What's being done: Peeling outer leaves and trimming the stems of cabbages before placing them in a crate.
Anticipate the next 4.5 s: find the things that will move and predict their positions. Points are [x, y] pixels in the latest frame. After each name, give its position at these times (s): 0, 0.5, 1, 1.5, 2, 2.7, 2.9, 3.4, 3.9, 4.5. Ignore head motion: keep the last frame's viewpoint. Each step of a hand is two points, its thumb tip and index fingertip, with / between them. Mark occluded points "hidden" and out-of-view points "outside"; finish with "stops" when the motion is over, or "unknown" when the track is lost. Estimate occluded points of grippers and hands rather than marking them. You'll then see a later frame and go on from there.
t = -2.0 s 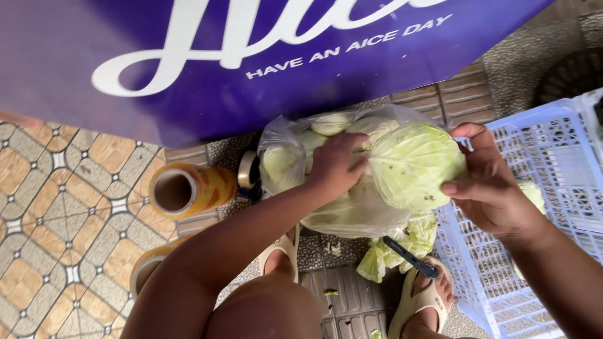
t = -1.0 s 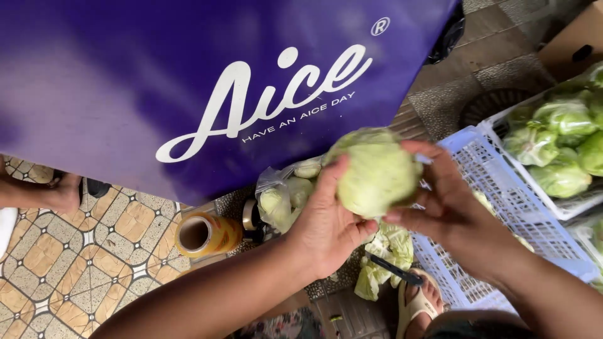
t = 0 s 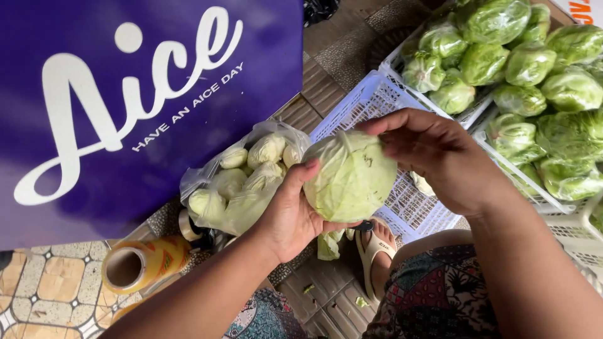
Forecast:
pale green cabbage head: [350, 176] [330, 179] [317, 175] [303, 160] [276, 155] [287, 154] [288, 168] [277, 178] [315, 171] [300, 195]
large outer cabbage leaf: hidden [352, 185] [346, 181] [357, 157] [360, 165] [360, 178] [356, 192] [332, 223] [347, 221] [346, 192]
left hand: [317, 165]/[341, 158] [298, 174]/[322, 158] [279, 161]/[315, 158] [289, 166]/[286, 143] [217, 155]/[275, 139] [227, 152]/[269, 139] [236, 157]/[276, 142] [231, 154]/[255, 160] [245, 141]/[275, 145] [294, 179]/[306, 174]
right hand: [385, 149]/[367, 134] [376, 151]/[364, 146] [380, 167]/[372, 167] [345, 160]/[360, 129] [387, 145]/[377, 111] [352, 172]/[335, 143] [346, 186]/[323, 166] [269, 203]/[235, 170] [302, 187]/[275, 163] [373, 192]/[315, 158]

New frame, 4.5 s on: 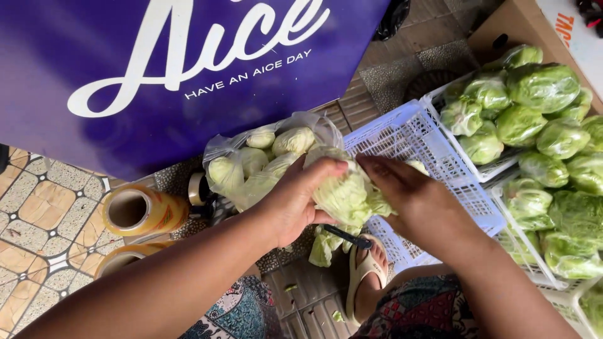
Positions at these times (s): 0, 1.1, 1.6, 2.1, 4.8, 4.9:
pale green cabbage head: [341, 188] [345, 228] [333, 170] [304, 155] [376, 212] [374, 222]
black-handled knife: [346, 235] [346, 235] [346, 235] [346, 235] hidden [517, 235]
large outer cabbage leaf: [379, 201] [406, 235] [345, 221] [346, 219] hidden hidden
left hand: [345, 171]/[349, 171] [319, 219]/[375, 183] [316, 134]/[336, 146] [254, 123]/[315, 136] [328, 158]/[401, 188] [334, 171]/[395, 197]
right hand: [403, 209]/[363, 159] [363, 203]/[349, 196] [338, 257]/[331, 238] [342, 240]/[332, 221] unknown

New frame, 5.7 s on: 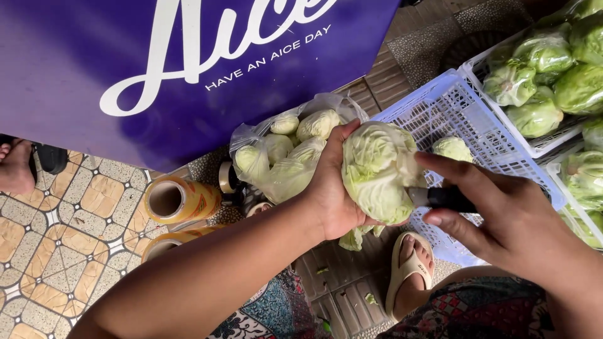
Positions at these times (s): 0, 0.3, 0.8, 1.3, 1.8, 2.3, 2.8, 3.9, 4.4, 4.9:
pale green cabbage head: [382, 172] [376, 172] [375, 171] [377, 171] [382, 171] [377, 165] [379, 170] [384, 165] [384, 152] [383, 150]
black-handled knife: [438, 198] [436, 195] [425, 189] [431, 188] [437, 191] [434, 188] [435, 182] [444, 177] [439, 175] [439, 171]
left hand: [353, 125]/[406, 152] [351, 126]/[395, 153] [352, 122]/[391, 148] [352, 124]/[395, 147] [354, 124]/[392, 147] [346, 127]/[384, 133] [350, 128]/[389, 137] [352, 124]/[406, 153] [362, 121]/[396, 135] [364, 129]/[382, 134]
right hand: [433, 221]/[424, 159] [427, 215]/[411, 162] [417, 205]/[407, 161] [413, 202]/[410, 162] [424, 200]/[416, 164] [421, 197]/[417, 160] [422, 194]/[415, 159] [444, 195]/[417, 158] [435, 187]/[422, 144] [430, 180]/[424, 142]

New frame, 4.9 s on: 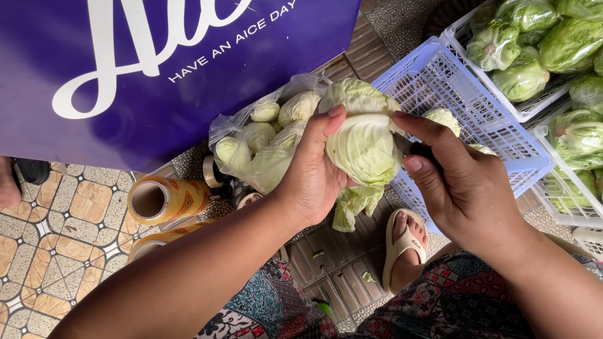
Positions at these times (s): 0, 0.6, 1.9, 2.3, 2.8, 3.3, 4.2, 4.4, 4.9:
pale green cabbage head: [362, 134] [365, 138] [366, 136] [366, 135] [363, 130] [361, 128] [372, 146] [375, 150] [354, 154]
black-handled knife: [419, 152] [420, 150] [444, 154] [424, 160] [418, 160] [424, 156] [438, 159] [455, 147] [489, 167]
left hand: [339, 113]/[360, 116] [333, 114]/[377, 120] [348, 127]/[373, 120] [349, 129]/[379, 123] [350, 138]/[359, 103] [363, 153]/[331, 84] [361, 165]/[352, 103] [367, 182]/[357, 110] [315, 123]/[362, 115]
right hand: [412, 161]/[404, 121] [415, 160]/[406, 122] [448, 167]/[431, 109] [417, 170]/[406, 124] [419, 167]/[400, 118] [422, 160]/[402, 118] [422, 165]/[416, 124] [449, 148]/[439, 106] [462, 149]/[432, 111]

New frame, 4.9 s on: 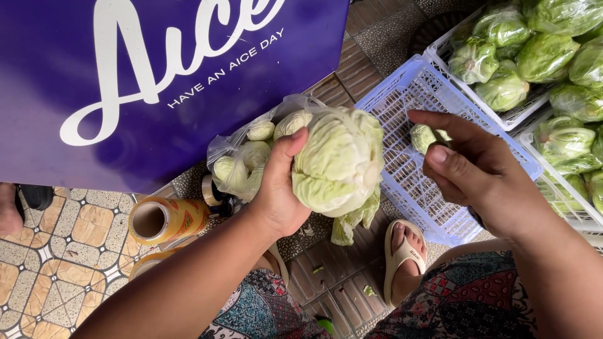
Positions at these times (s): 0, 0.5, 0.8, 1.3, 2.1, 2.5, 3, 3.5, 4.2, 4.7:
pale green cabbage head: [337, 161] [338, 164] [331, 139] [370, 161] [397, 146] [390, 148] [356, 149] [360, 160] [356, 158] [362, 160]
black-handled knife: [452, 165] [451, 165] [390, 205] [354, 217] stops
outer cabbage leaf: hidden hidden hidden hidden hidden hidden [394, 151] [392, 143] [393, 130] [421, 114]
left hand: [299, 134]/[343, 126] [303, 126]/[351, 119] [327, 136]/[328, 97] [373, 210]/[375, 117] [364, 182]/[353, 99] [368, 165]/[361, 122] [326, 125]/[351, 134] [333, 136]/[357, 148] [361, 156]/[348, 138] [353, 162]/[346, 133]
right hand: [432, 151]/[407, 118] [415, 141]/[409, 126] [369, 195]/[373, 171] [413, 126]/[352, 141] [438, 135]/[402, 123] [427, 146]/[403, 114] [380, 182]/[390, 160] [423, 135]/[428, 138] [402, 137]/[408, 136] [445, 99]/[455, 110]

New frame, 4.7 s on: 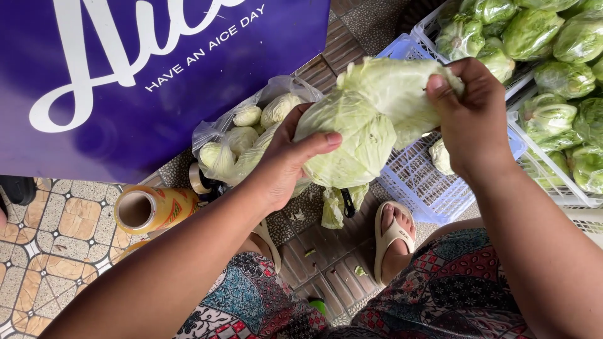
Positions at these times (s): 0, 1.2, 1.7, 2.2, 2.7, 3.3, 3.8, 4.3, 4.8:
pale green cabbage head: [345, 141] [327, 127] [328, 130] [333, 149] [321, 157] [370, 116] [332, 138] [342, 139] [344, 139]
outer cabbage leaf: [403, 92] [382, 137] [381, 140] [379, 175] [372, 206] [313, 227] stops
left hand: [336, 143]/[329, 115] [310, 127]/[331, 101] [334, 137]/[329, 107] [352, 154]/[332, 127] [303, 120]/[327, 137] [305, 114]/[322, 106] [318, 114]/[335, 112] [308, 111]/[348, 113] [298, 109]/[327, 102]
right hand: [428, 78]/[438, 88] [378, 132]/[368, 119] [386, 144]/[368, 111] [378, 138]/[382, 151] [372, 190]/[359, 160] [413, 128]/[396, 93] [355, 160]/[360, 118] [359, 159]/[362, 128] [383, 146]/[390, 129]

